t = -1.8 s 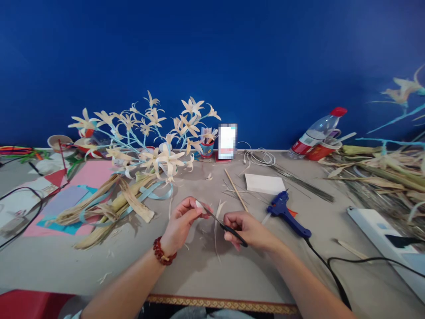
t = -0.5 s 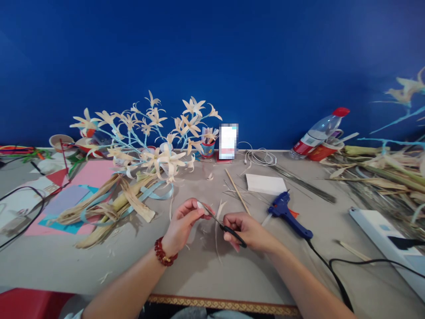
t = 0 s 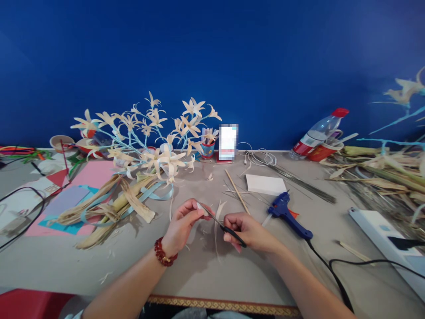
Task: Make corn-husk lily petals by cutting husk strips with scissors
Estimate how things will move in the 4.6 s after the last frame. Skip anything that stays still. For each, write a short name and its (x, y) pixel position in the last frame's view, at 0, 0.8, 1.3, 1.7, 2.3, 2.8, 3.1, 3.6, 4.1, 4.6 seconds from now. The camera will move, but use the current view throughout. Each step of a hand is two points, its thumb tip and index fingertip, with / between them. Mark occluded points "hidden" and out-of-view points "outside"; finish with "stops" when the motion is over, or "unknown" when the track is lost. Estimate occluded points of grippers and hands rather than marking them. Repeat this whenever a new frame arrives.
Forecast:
black-handled scissors: (224, 228) (225, 228) (234, 207) (229, 210) (236, 209) (219, 229) stops
small white husk petal: (201, 208) (202, 211) (213, 220) (221, 228) (217, 216) (199, 204) stops
left hand: (204, 210)/(199, 214) (206, 212)/(202, 216) (217, 222)/(213, 225) (225, 233)/(220, 234) (219, 221)/(218, 221) (202, 208)/(202, 209) stops
right hand: (221, 239)/(233, 236) (222, 238)/(234, 236) (224, 224)/(230, 213) (222, 229)/(229, 216) (224, 227)/(231, 215) (220, 241)/(223, 233) (218, 241)/(223, 233) (217, 240)/(223, 233) (218, 240)/(225, 234) (218, 240)/(227, 236)

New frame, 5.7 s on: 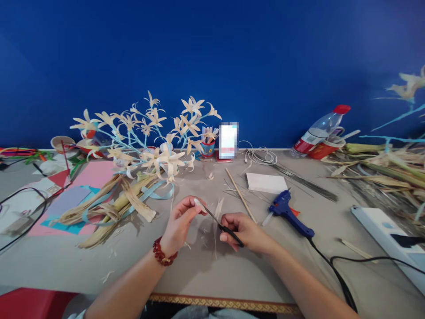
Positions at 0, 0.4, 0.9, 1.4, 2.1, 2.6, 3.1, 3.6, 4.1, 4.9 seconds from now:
black-handled scissors: (222, 227) (221, 228) (222, 227) (222, 227) (224, 229) (223, 229) (223, 229) (225, 211) (227, 225) (233, 224)
small white husk petal: (199, 204) (200, 206) (201, 207) (201, 207) (203, 211) (204, 212) (205, 212) (206, 211) (211, 212) (218, 219)
left hand: (201, 206)/(200, 209) (204, 209)/(203, 212) (204, 211)/(200, 212) (204, 211)/(202, 214) (208, 214)/(207, 217) (208, 214)/(207, 216) (208, 214)/(206, 217) (208, 212)/(206, 215) (211, 214)/(210, 215) (213, 221)/(221, 220)
right hand: (219, 239)/(231, 235) (221, 241)/(228, 234) (221, 240)/(229, 235) (220, 240)/(230, 235) (222, 242)/(230, 236) (221, 242)/(230, 236) (220, 242)/(232, 235) (224, 219)/(231, 215) (225, 224)/(224, 219) (223, 230)/(222, 221)

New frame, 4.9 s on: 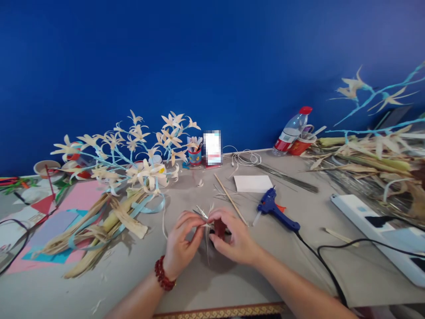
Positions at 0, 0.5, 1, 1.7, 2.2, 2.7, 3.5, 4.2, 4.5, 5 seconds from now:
small white husk petal: (206, 225) (207, 225) (209, 226) (209, 226) (208, 223) (209, 222) (210, 225) (210, 229) (209, 232) (209, 234)
left hand: (201, 228)/(208, 225) (204, 229)/(208, 232) (204, 227)/(207, 230) (206, 230)/(209, 235) (205, 228)/(205, 236) (205, 227)/(206, 236) (207, 231)/(211, 225) (209, 229)/(208, 229) (206, 231)/(205, 231) (206, 231)/(206, 233)
right hand: (211, 235)/(209, 226) (213, 228)/(213, 230) (214, 225)/(216, 228) (213, 227)/(213, 228) (215, 224)/(215, 225) (219, 221)/(219, 224) (217, 223)/(219, 227) (211, 226)/(215, 229) stops

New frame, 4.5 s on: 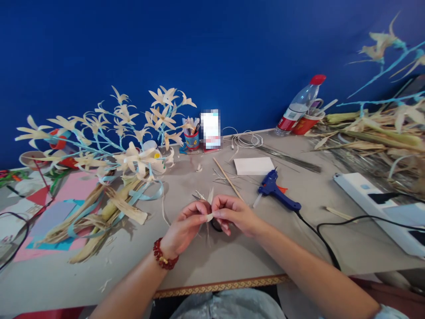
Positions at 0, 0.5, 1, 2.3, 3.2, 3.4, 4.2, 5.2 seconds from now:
black-handled scissors: (214, 222) (214, 222) (214, 222) (214, 222) (214, 222) (214, 222) (214, 222) (213, 213)
small white husk petal: (209, 217) (209, 219) (209, 218) (209, 213) (197, 167) stops
left hand: (206, 216)/(205, 217) (206, 216)/(206, 218) (207, 217)/(206, 219) (204, 213)/(203, 216) (194, 165)/(197, 164) (197, 171)/(201, 168) (211, 203)/(213, 210) (167, 226)/(170, 226)
right hand: (212, 213)/(218, 214) (212, 214)/(217, 214) (212, 214)/(216, 215) (213, 208)/(214, 212) (211, 206)/(216, 213) (235, 180)/(235, 194) (241, 190)/(235, 200) (221, 221)/(223, 214)

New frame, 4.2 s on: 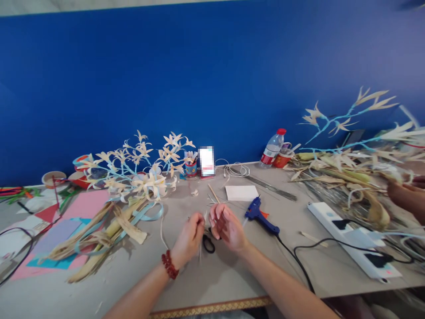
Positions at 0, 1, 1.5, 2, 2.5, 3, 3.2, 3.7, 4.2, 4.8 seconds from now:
black-handled scissors: (207, 237) (205, 232) (226, 229) (233, 250) (207, 249) (233, 241) (232, 245) (218, 239) (205, 236) (206, 231)
frayed husk offcut: (205, 220) (205, 220) (200, 224) (168, 220) (164, 211) stops
wide flat corn husk piece: (131, 229) (131, 229) (131, 229) (131, 229) (131, 229) (131, 229) (131, 229) (131, 229) (136, 234) (159, 242)
left hand: (203, 222)/(205, 228) (166, 242)/(168, 243) (199, 251)/(209, 245) (179, 250)/(188, 244) (188, 290)/(193, 253) (236, 294)/(235, 242) (204, 257)/(199, 223) (193, 248)/(190, 225) (129, 239)/(141, 230) (156, 255)/(170, 243)
right hand: (225, 210)/(220, 218) (212, 241)/(214, 235) (231, 235)/(233, 235) (238, 258)/(240, 258) (215, 258)/(218, 258) (235, 246)/(240, 249) (234, 249)/(240, 252) (222, 245)/(227, 247) (214, 240)/(216, 240) (200, 250)/(199, 251)

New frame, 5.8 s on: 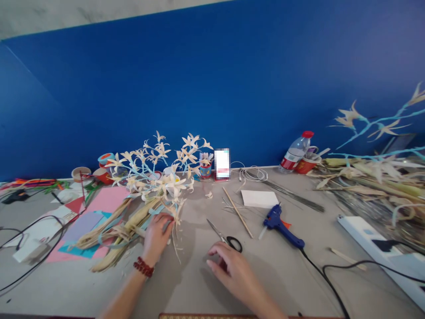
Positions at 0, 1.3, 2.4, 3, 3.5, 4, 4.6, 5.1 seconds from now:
long tapered corn husk: hidden (206, 241) (212, 251) (212, 250) (213, 269) (145, 213) hidden hidden
narrow corn husk strip: hidden hidden hidden hidden (222, 244) (264, 232) (236, 239) (227, 231)
left hand: (173, 222)/(173, 222) (210, 265)/(208, 269) (212, 269)/(212, 277) (212, 270)/(214, 277) (215, 293)/(213, 301) (159, 230)/(157, 223) (228, 253)/(228, 256) (220, 246)/(217, 252)
right hand: (213, 264)/(209, 259) (214, 267)/(218, 266) (217, 273)/(220, 271) (218, 274)/(221, 274) (229, 259)/(230, 261) (256, 240)/(260, 248) (233, 249)/(231, 246) (233, 231)/(233, 237)

